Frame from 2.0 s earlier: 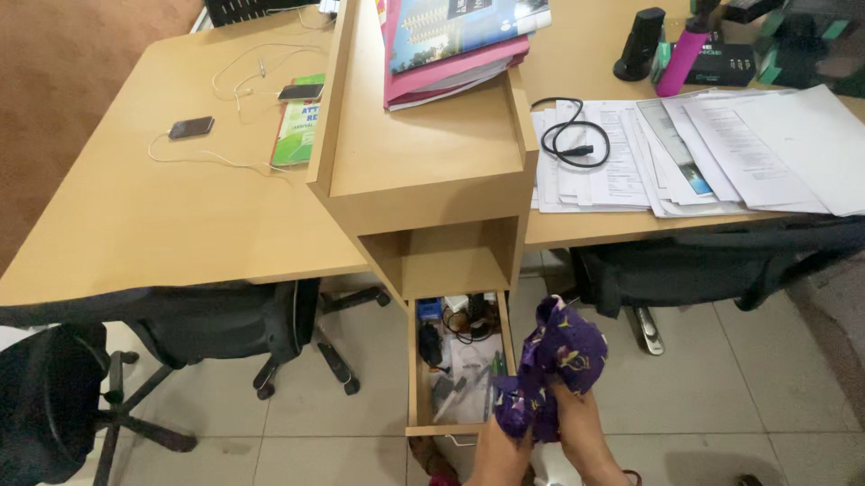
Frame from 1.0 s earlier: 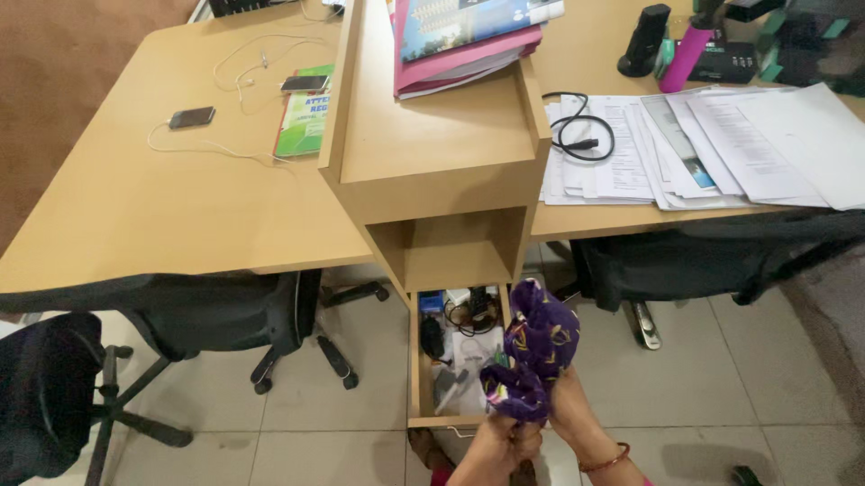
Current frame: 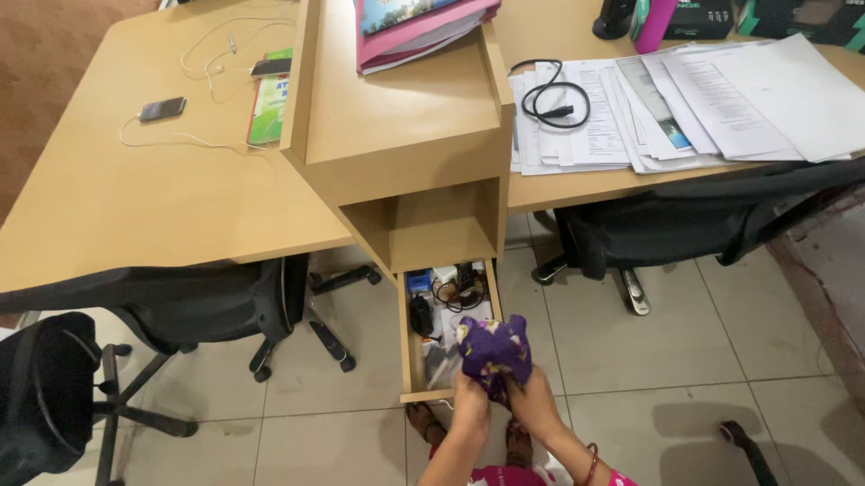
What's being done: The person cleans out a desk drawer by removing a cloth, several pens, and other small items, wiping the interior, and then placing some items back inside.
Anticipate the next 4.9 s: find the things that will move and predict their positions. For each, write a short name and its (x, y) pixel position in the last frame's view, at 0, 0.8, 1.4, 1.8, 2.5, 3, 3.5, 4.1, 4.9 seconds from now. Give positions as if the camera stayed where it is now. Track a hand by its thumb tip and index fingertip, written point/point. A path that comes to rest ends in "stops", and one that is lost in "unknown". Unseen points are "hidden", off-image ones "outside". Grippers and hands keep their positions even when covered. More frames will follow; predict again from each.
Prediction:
purple patterned cloth: (495, 351) (528, 330) (538, 341) (586, 325) (592, 350) (569, 388) (564, 393) (557, 409) (555, 401)
slim grey pen: (473, 351) (471, 342) (525, 362) (556, 373) (464, 380) (457, 368) (463, 371) (477, 339) (484, 344)
left hand: (482, 358)/(491, 346) (486, 337)/(495, 339) (534, 392)/(538, 395) (550, 386)/(550, 400) (471, 388)/(468, 380) (467, 377)/(465, 346) (466, 368)/(467, 363) (478, 353)/(482, 342) (488, 357)/(482, 341)
right hand: (507, 372)/(501, 368) (541, 349)/(545, 349) (543, 347)/(538, 341) (598, 322)/(588, 327) (604, 336)/(595, 336) (580, 369)/(567, 372) (580, 382)/(566, 380) (567, 406)/(553, 404) (563, 395)/(548, 395)

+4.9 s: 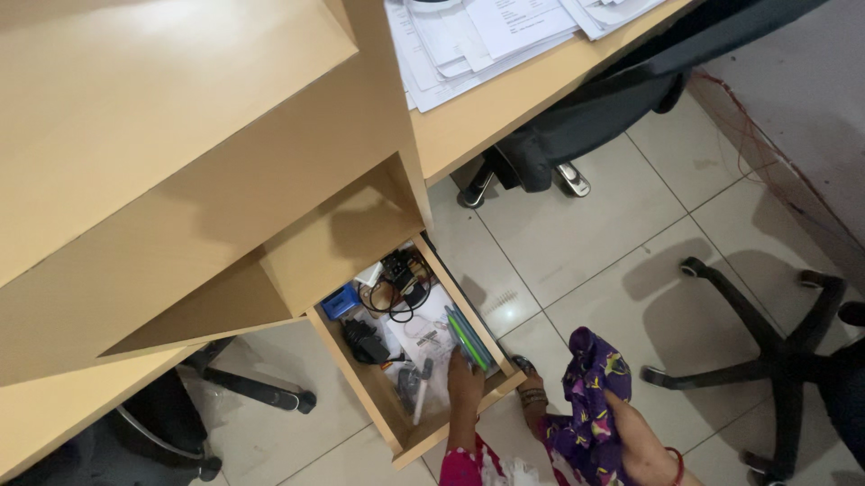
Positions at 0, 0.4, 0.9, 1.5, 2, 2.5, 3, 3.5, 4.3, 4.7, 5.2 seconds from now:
purple patterned cloth: (592, 405) (593, 405) (622, 414) (588, 411) (526, 448) (584, 345) (465, 406) (592, 311) (517, 96) (521, 103) (528, 89)
grey-blue pen with cap: (389, 42) (389, 42) (389, 42) (389, 42) (389, 42) (389, 42) (389, 42) (389, 42) (389, 42) (389, 42) (413, 30)
left hand: (475, 363)/(457, 343) (468, 370)/(453, 350) (532, 410)/(525, 394) (579, 444)/(543, 389) (474, 456)/(467, 432) (428, 423)/(423, 393) (476, 447)/(467, 395) (565, 308)/(562, 252) (401, 84)/(387, 65) (389, 84)/(379, 83) (438, 81)/(437, 74)
right hand: (599, 392)/(580, 399) (603, 388)/(584, 395) (629, 404)/(605, 399) (613, 449)/(586, 387) (560, 467)/(547, 408) (615, 380)/(611, 339) (645, 394)/(592, 333) (611, 265)/(561, 266) (498, 148)/(477, 97) (497, 162)/(486, 109) (510, 142)/(488, 97)

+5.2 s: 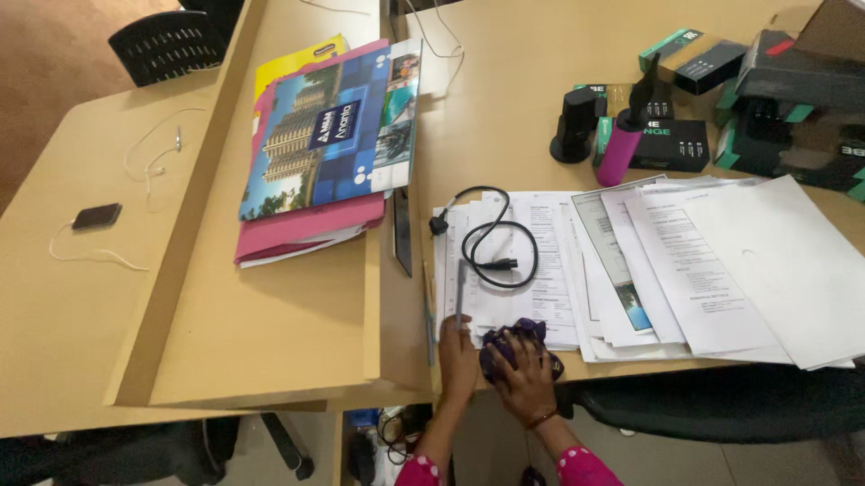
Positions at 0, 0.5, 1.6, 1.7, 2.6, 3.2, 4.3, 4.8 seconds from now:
purple patterned cloth: (519, 350) (501, 395) outside outside outside outside outside outside
grey-blue pen with cap: (459, 293) (463, 392) outside outside outside outside outside outside
left hand: (461, 327)/(463, 321) (462, 435)/(471, 439) outside outside outside outside outside outside
right hand: (495, 376)/(491, 344) (515, 381)/(514, 370) outside outside outside outside outside outside

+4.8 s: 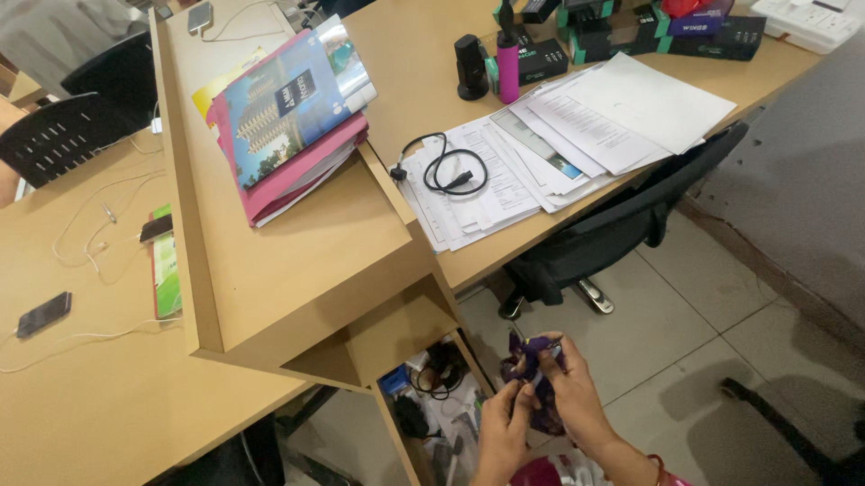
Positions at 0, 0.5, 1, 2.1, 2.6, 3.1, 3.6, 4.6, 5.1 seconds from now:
purple patterned cloth: (538, 381) (564, 399) (545, 408) (555, 421) (547, 407) (524, 366) (525, 380) (527, 360) (523, 350)
grey-blue pen with cap: (519, 382) (544, 375) (528, 375) (502, 399) (540, 385) (536, 355) hidden hidden (500, 349)
left hand: (528, 386)/(530, 406) (529, 384)/(528, 401) (521, 379)/(526, 396) (512, 398)/(502, 400) (536, 388)/(536, 401) (521, 382)/(526, 388) (556, 392)/(561, 403) (515, 382)/(529, 387) (498, 378)/(507, 377)
right hand: (544, 348)/(534, 344) (555, 341)/(556, 361) (537, 343)/(530, 346) (516, 395)/(524, 383) (537, 345)/(553, 357) (548, 334)/(532, 336) (578, 318)/(591, 357) (511, 373)/(492, 358) (528, 336)/(539, 305)

